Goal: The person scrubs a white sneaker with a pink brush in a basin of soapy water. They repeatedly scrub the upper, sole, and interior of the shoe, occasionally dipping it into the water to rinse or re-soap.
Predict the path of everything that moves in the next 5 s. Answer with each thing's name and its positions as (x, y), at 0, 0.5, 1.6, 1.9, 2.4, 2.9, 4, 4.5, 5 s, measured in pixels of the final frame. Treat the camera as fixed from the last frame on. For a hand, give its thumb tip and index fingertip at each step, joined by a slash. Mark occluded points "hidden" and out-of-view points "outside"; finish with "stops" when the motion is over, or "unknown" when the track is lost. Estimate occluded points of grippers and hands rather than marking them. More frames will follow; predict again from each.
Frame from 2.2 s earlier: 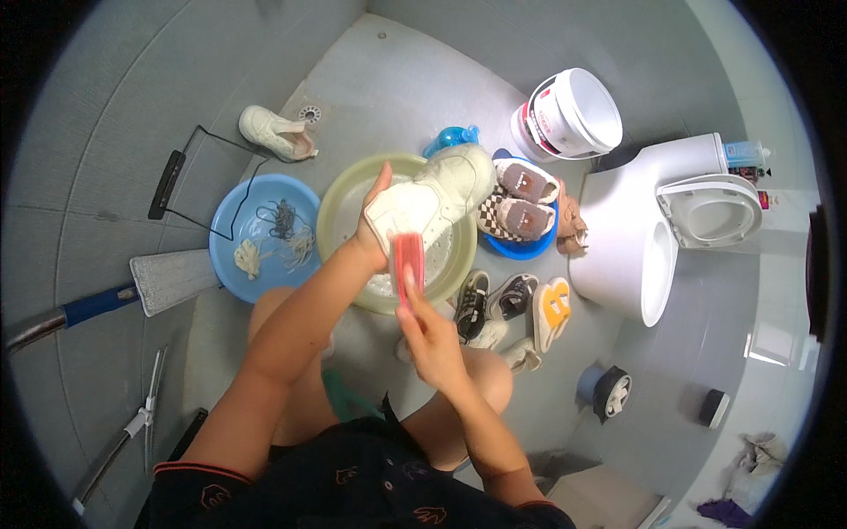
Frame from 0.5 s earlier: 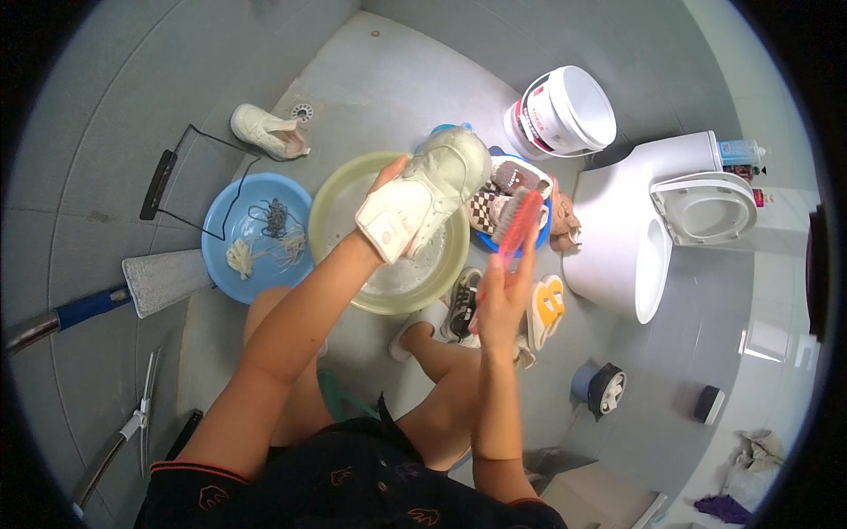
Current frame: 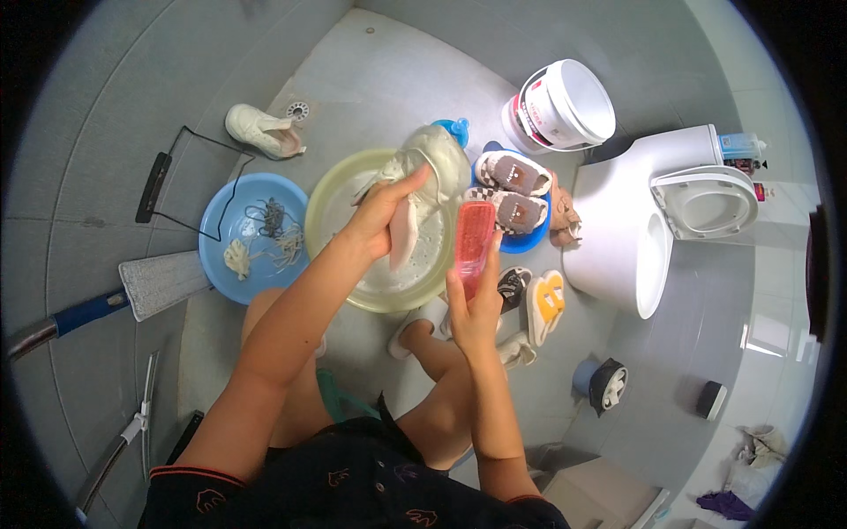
white sneaker with pink lining: (423, 179) (405, 196) (371, 182) (366, 178) (376, 193) (371, 187) (384, 192) (389, 194) (378, 178)
pink scrub brush: (472, 242) (457, 188) (432, 194) (424, 201) (432, 174) (435, 197) (417, 194) (429, 186) (423, 216)
left hand: (421, 167)/(438, 172) (424, 181)/(428, 189) (407, 166)/(413, 178) (389, 161)/(392, 175) (390, 175)/(399, 183) (386, 164)/(388, 185) (383, 154)/(410, 161) (384, 164)/(407, 169) (357, 143)/(385, 148)
right hand: (452, 273)/(500, 234) (443, 229)/(460, 183) (423, 230)/(434, 191) (417, 228)/(436, 186) (420, 212)/(437, 170) (423, 231)/(438, 188) (404, 228)/(423, 186) (413, 218)/(435, 177) (412, 243)/(428, 204)

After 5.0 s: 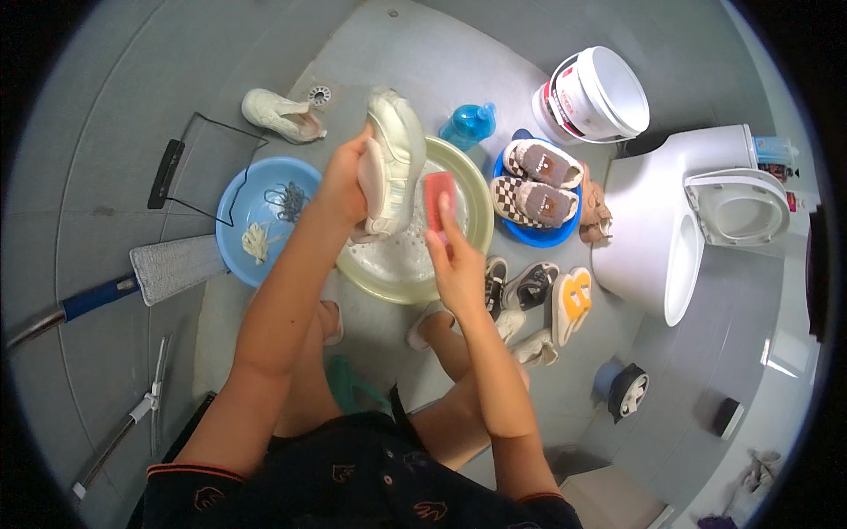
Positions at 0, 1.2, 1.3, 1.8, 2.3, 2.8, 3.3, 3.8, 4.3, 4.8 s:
white sneaker with pink lining: (393, 163) (370, 151) (378, 157) (385, 168) (391, 165) (399, 154) (410, 159) (384, 163) (409, 164) (391, 170)
pink scrub brush: (439, 204) (436, 200) (448, 190) (435, 179) (441, 172) (448, 181) (476, 193) (476, 181) (488, 216) (469, 145)
left hand: (371, 126)/(401, 130) (347, 116)/(373, 111) (350, 120)/(376, 115) (370, 140)/(397, 135) (384, 148)/(409, 141) (377, 141)/(409, 139) (436, 150)/(441, 149) (431, 157)/(427, 165) (424, 139)/(434, 151) (429, 157)/(434, 160)
right hand: (428, 233)/(446, 191) (426, 234)/(440, 193) (431, 228)/(449, 185) (419, 213)/(444, 169) (429, 205)/(446, 167) (439, 216)/(456, 180) (459, 237)/(480, 187) (472, 215)/(483, 173) (471, 259)/(491, 212) (470, 172)/(481, 136)

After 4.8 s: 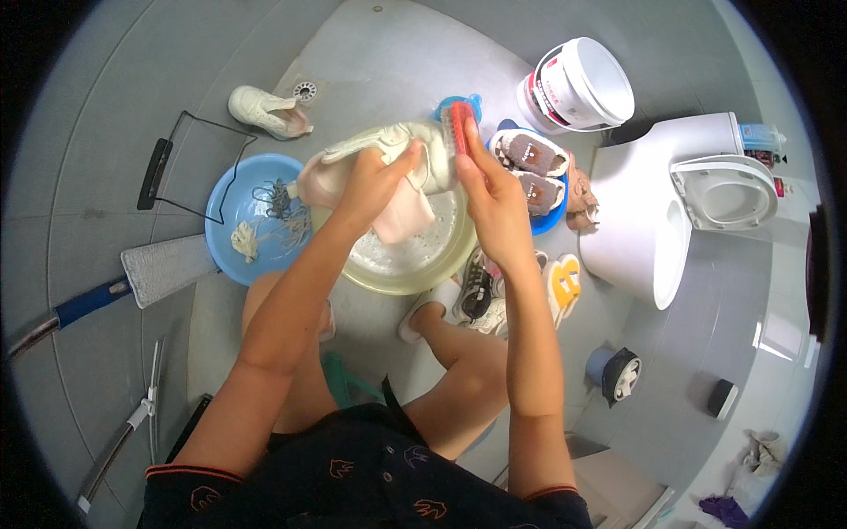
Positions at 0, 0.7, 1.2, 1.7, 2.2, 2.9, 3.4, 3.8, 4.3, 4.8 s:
white sneaker with pink lining: (381, 161) (411, 176) (376, 155) (382, 164) (386, 161) (392, 157) (396, 171) (382, 162) (386, 164) (386, 171)
pink scrub brush: (458, 135) (467, 187) (460, 142) (465, 151) (473, 208) (475, 185) (461, 228) (472, 166) (457, 198) (465, 161)
left hand: (419, 148)/(423, 151) (406, 141)/(422, 152) (426, 160)/(417, 161) (438, 172)/(408, 187) (435, 163)/(430, 166) (434, 168)/(433, 162) (417, 153)/(422, 158) (437, 178)/(432, 172) (416, 144)/(421, 160) (452, 184)/(423, 203)
right hand: (460, 161)/(469, 126) (446, 219)/(468, 179) (465, 169)/(467, 134) (468, 178)/(468, 146) (465, 248)/(478, 201) (474, 221)/(481, 178) (444, 263)/(465, 219) (473, 200)/(479, 160) (446, 235)/(460, 190) (462, 186)/(467, 147)

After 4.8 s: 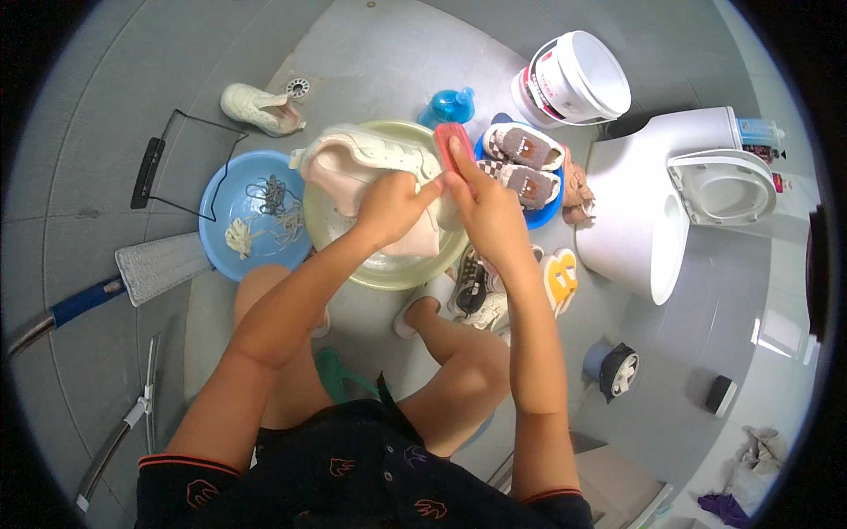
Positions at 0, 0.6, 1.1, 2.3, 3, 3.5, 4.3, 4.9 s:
white sneaker with pink lining: (375, 165) (368, 154) (366, 148) (394, 162) (405, 176) (390, 186) (385, 184) (381, 179)
pink scrub brush: (453, 153) (448, 185) (455, 181) (458, 147) (451, 209) (408, 146) (388, 113) (385, 97)
left hand: (441, 177)/(413, 197) (409, 146)/(393, 177) (420, 158)/(415, 161) (421, 158)/(428, 155) (383, 130)/(413, 143) (395, 144)/(426, 145) (389, 144)/(417, 137) (378, 141)/(405, 132)
right hand: (450, 179)/(455, 139) (435, 218)/(448, 175) (448, 216)/(458, 170) (463, 180)/(469, 145) (441, 250)/(459, 201) (404, 190)/(416, 134) (396, 142)/(401, 109) (389, 118)/(398, 96)

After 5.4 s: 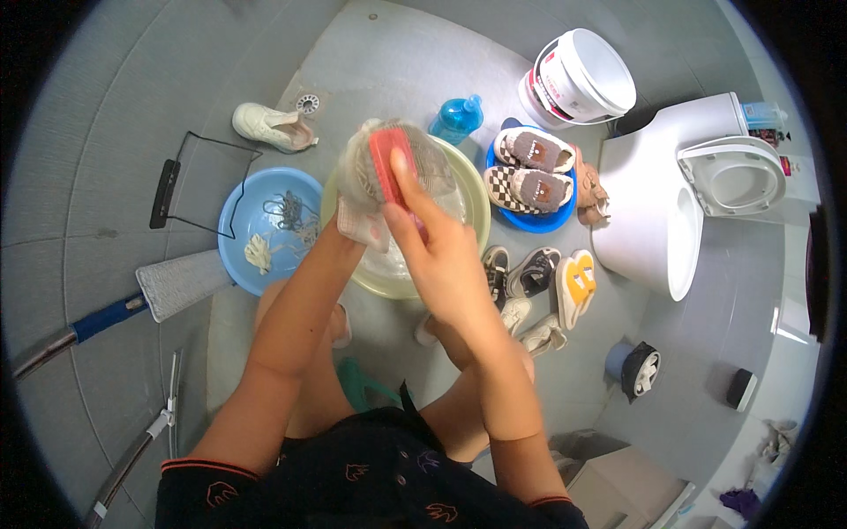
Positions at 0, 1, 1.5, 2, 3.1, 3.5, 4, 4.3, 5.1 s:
white sneaker with pink lining: (377, 175) (385, 171) (389, 172) (400, 188) (385, 182) (402, 185) (397, 175) stops
pink scrub brush: (393, 167) (410, 182) (414, 182) (447, 172) (424, 163) (456, 165) (434, 157) (437, 171) (439, 216)
left hand: (360, 143)/(392, 136) (361, 158)/(388, 134) (371, 154)/(408, 144) (374, 136)/(427, 148) (381, 133)/(427, 147) (378, 135)/(429, 146) (380, 134)/(421, 143) (385, 136)/(423, 145) (380, 148)/(410, 149)
right hand: (391, 212)/(403, 156) (422, 226)/(431, 175) (422, 227)/(430, 178) (445, 210)/(460, 167) (419, 209)/(435, 157) (452, 191)/(464, 152) (438, 197)/(448, 157) (437, 209)/(449, 168) (439, 247)/(452, 200)

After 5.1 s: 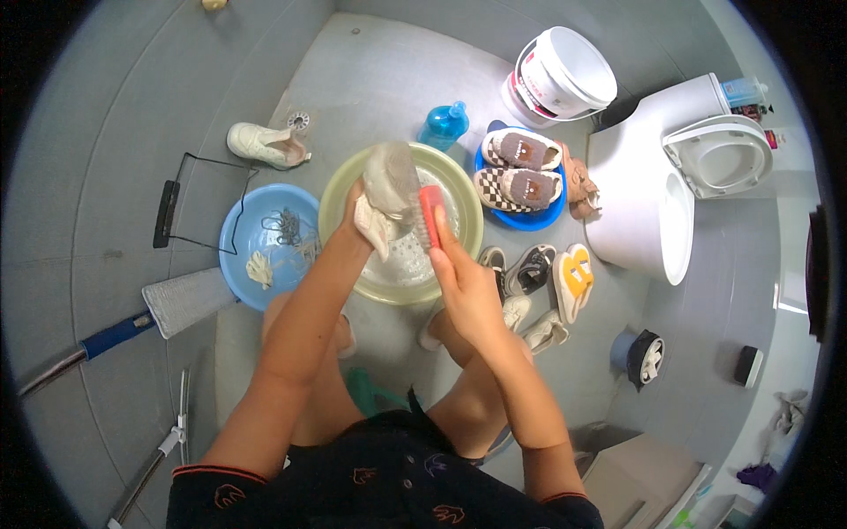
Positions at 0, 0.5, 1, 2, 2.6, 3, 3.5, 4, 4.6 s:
white sneaker with pink lining: (390, 188) (402, 199) (427, 208) (383, 193) (396, 201) (413, 196) (423, 197) (415, 184) (413, 180)
pink scrub brush: (430, 218) (432, 208) (447, 176) (454, 214) (474, 172) (486, 166) (505, 192) (477, 197) (402, 225)
left hand: (371, 159)/(399, 158) (388, 159)/(415, 166) (406, 172)/(428, 182) (395, 163)/(411, 187) (416, 176)/(426, 196) (390, 155)/(433, 168) (384, 152)/(446, 169) (377, 148)/(432, 158) (380, 153)/(425, 156)
right hand: (433, 247)/(441, 202) (434, 238)/(443, 197) (450, 202)/(452, 171) (448, 238)/(459, 200) (464, 205)/(476, 166) (473, 196)/(492, 161) (489, 225)/(510, 188) (464, 240)/(481, 195) (407, 249)/(415, 200)

